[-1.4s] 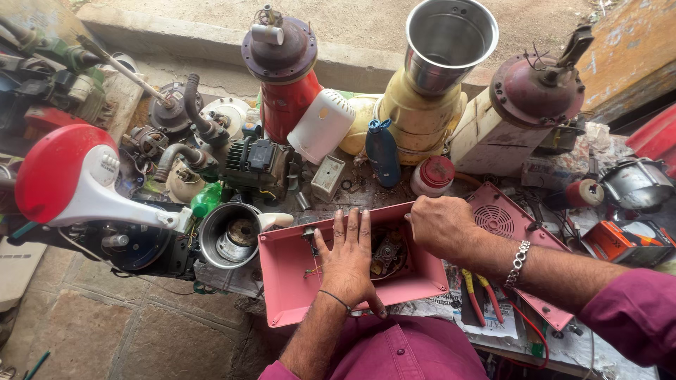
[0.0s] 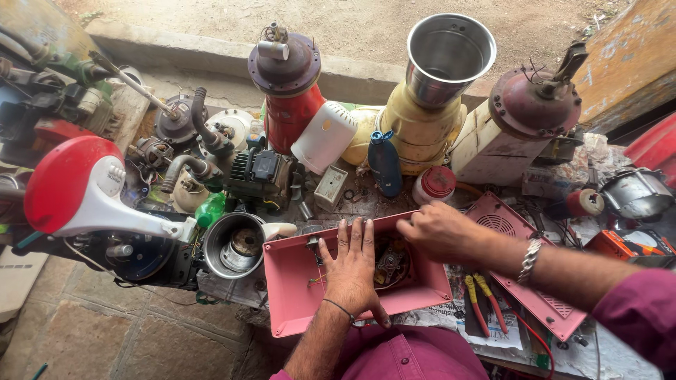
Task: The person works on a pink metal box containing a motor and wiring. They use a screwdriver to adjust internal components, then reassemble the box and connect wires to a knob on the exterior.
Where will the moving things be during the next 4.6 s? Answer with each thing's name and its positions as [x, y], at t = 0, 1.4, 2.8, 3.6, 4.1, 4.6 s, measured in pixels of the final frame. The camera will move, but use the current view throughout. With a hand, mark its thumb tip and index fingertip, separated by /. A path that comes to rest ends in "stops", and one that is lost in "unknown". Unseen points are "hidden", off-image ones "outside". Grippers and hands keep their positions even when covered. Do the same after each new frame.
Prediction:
green-handled screwdriver: hidden [377, 237] [370, 232] [365, 236] stops
left hand: [384, 327]/[363, 222] [389, 332]/[353, 224] [380, 330]/[337, 230] stops
right hand: [416, 234]/[415, 228] [397, 244]/[379, 229] [374, 242]/[363, 210] [371, 247]/[357, 213] [370, 251]/[352, 221] [366, 248]/[352, 216]

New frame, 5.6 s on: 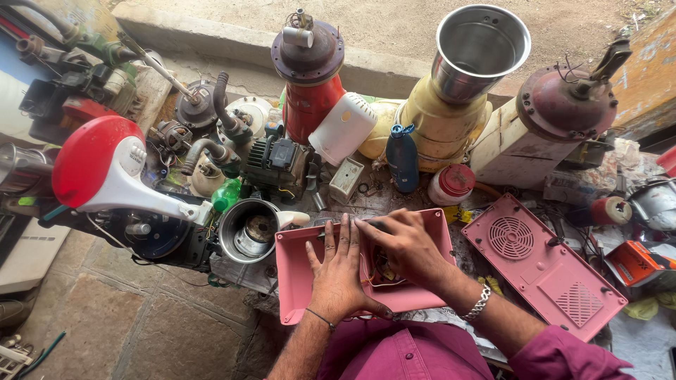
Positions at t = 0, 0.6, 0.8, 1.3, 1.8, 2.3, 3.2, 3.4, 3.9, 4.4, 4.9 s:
right hand: [379, 249]/[356, 222] [371, 253]/[350, 224] [374, 245]/[365, 207] [370, 249]/[352, 221] [369, 243]/[366, 227] [365, 248]/[381, 240] [367, 233]/[365, 218] [373, 244]/[373, 234] [375, 250]/[373, 240] [376, 239]/[383, 231] [378, 241]/[379, 232]

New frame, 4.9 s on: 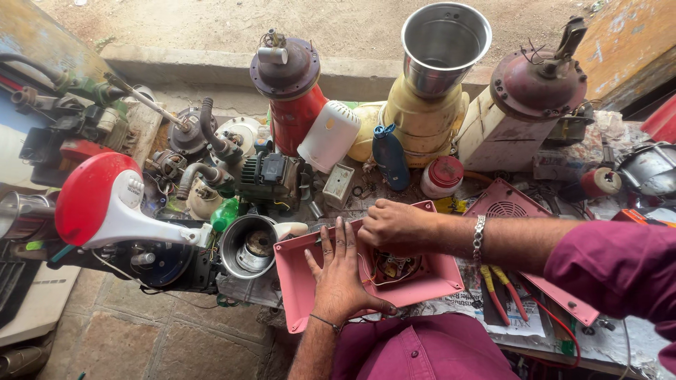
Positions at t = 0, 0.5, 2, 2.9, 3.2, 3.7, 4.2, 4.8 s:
pink box housing with motor and wiring: [367, 265] [368, 269] [363, 259] [366, 260] [392, 255] [434, 216] [432, 215] [483, 235]
green-handled screwdriver: hidden [403, 228] [508, 237] [450, 241] [482, 245] [531, 235] [530, 234] [564, 264]
left hand: [393, 319]/[346, 224] [383, 295]/[336, 232] [324, 288]/[335, 294] [285, 287]/[300, 273] [306, 269]/[324, 260] [315, 242]/[312, 234] [333, 278]/[324, 272] [391, 291]/[376, 269]
right hand: [378, 242]/[378, 232] [408, 238]/[415, 218] [483, 242]/[480, 232] [437, 248]/[434, 218] [466, 250]/[476, 243] [496, 233]/[499, 232] [496, 232]/[499, 231] [523, 245]/[517, 241]

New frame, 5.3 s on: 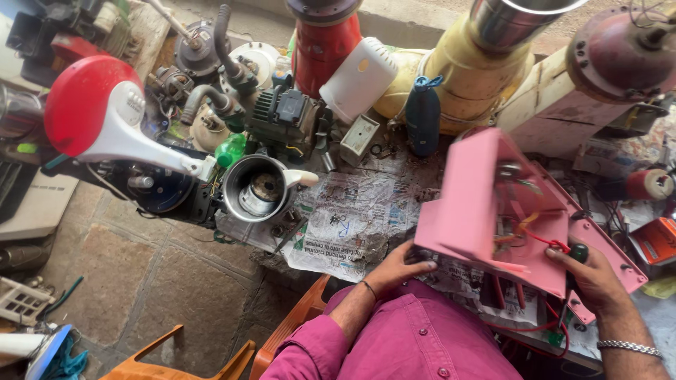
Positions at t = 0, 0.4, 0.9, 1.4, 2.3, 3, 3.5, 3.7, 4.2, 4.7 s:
pink box housing with motor and wiring: [496, 213] [412, 226] [336, 243] [306, 272] [370, 222] [372, 219] [369, 219] [376, 217] stops
green-handled screwdriver: [575, 264] [534, 269] [440, 273] [378, 308] [446, 253] [447, 240] [470, 223] [529, 217] [493, 265] [562, 236]
small metal screw: hidden hidden hidden hidden hidden hidden hidden hidden [445, 264] [420, 261]
left hand: [444, 262]/[437, 233] [405, 247]/[405, 225] [354, 266]/[362, 238] [362, 274]/[368, 247] [385, 245]/[386, 221] [369, 259]/[390, 253] [378, 260]/[375, 266] [376, 291]/[366, 290] [440, 271]/[450, 264] [416, 269]/[417, 255]
right hand: [537, 235]/[532, 226] [502, 260]/[507, 254] [422, 267]/[436, 233] [364, 305]/[381, 255] [433, 247]/[449, 215] [447, 250]/[438, 229] [459, 227]/[459, 215] [502, 212]/[504, 200] [459, 274]/[454, 257] [558, 242]/[629, 200]

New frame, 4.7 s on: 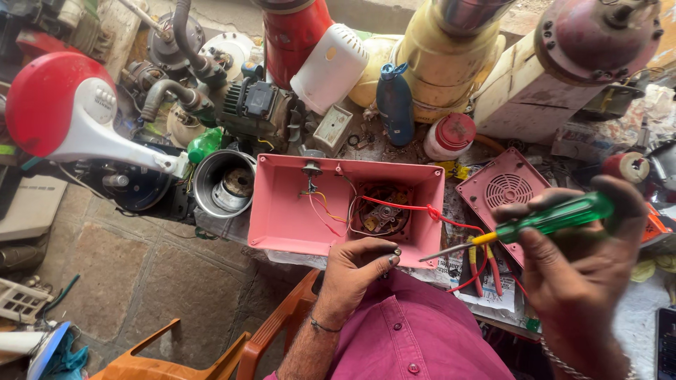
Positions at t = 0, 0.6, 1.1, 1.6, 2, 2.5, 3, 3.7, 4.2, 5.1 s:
green-handled screwdriver: [528, 224] [511, 229] [513, 226] [511, 231] [445, 249] [428, 245] [426, 238] [421, 244] [420, 238] [421, 236]
small metal screw: [397, 251] [402, 250] [401, 244] [410, 255] hidden hidden hidden hidden hidden hidden
left hand: [393, 260]/[395, 246] [393, 250]/[394, 238] [392, 246]/[391, 235] [409, 260]/[409, 237] [406, 243]/[417, 226] [425, 258]/[410, 227] [414, 249]/[412, 219] [392, 242]/[410, 229] [403, 269]/[401, 236] [398, 266]/[400, 228]
right hand: [525, 230]/[593, 186] [510, 232]/[576, 201] [513, 228]/[576, 203] [507, 240]/[555, 199] [438, 260]/[453, 236] [430, 250]/[431, 232] [431, 246]/[428, 229] [422, 255]/[414, 229] stops

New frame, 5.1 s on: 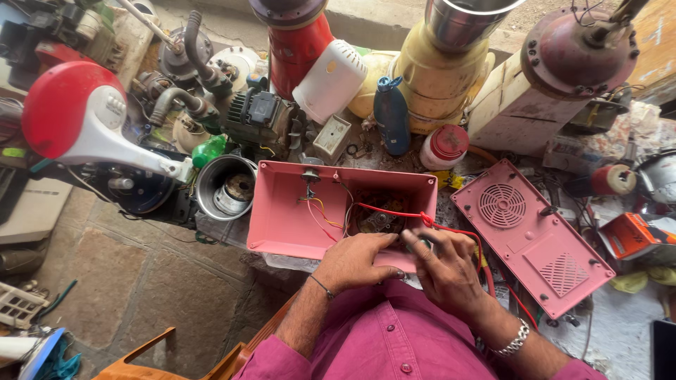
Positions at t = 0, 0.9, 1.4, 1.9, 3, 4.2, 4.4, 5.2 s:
pink box housing with motor and wiring: [343, 215] [344, 216] [344, 214] [346, 218] [348, 225] [341, 225] [341, 227] [340, 232]
left hand: [394, 273]/[397, 236] [397, 272]/[397, 235] [394, 270]/[394, 249] [407, 267]/[400, 260] [430, 269]/[417, 261] [433, 276]/[419, 265] [432, 276]/[421, 268] [426, 277]/[417, 265]
right hand: [414, 258]/[406, 236] [414, 262]/[401, 242] [420, 270]/[406, 251] [431, 256]/[435, 248] [438, 246]/[451, 241] [439, 265]/[448, 257] [426, 261]/[437, 252] [433, 269]/[441, 269]

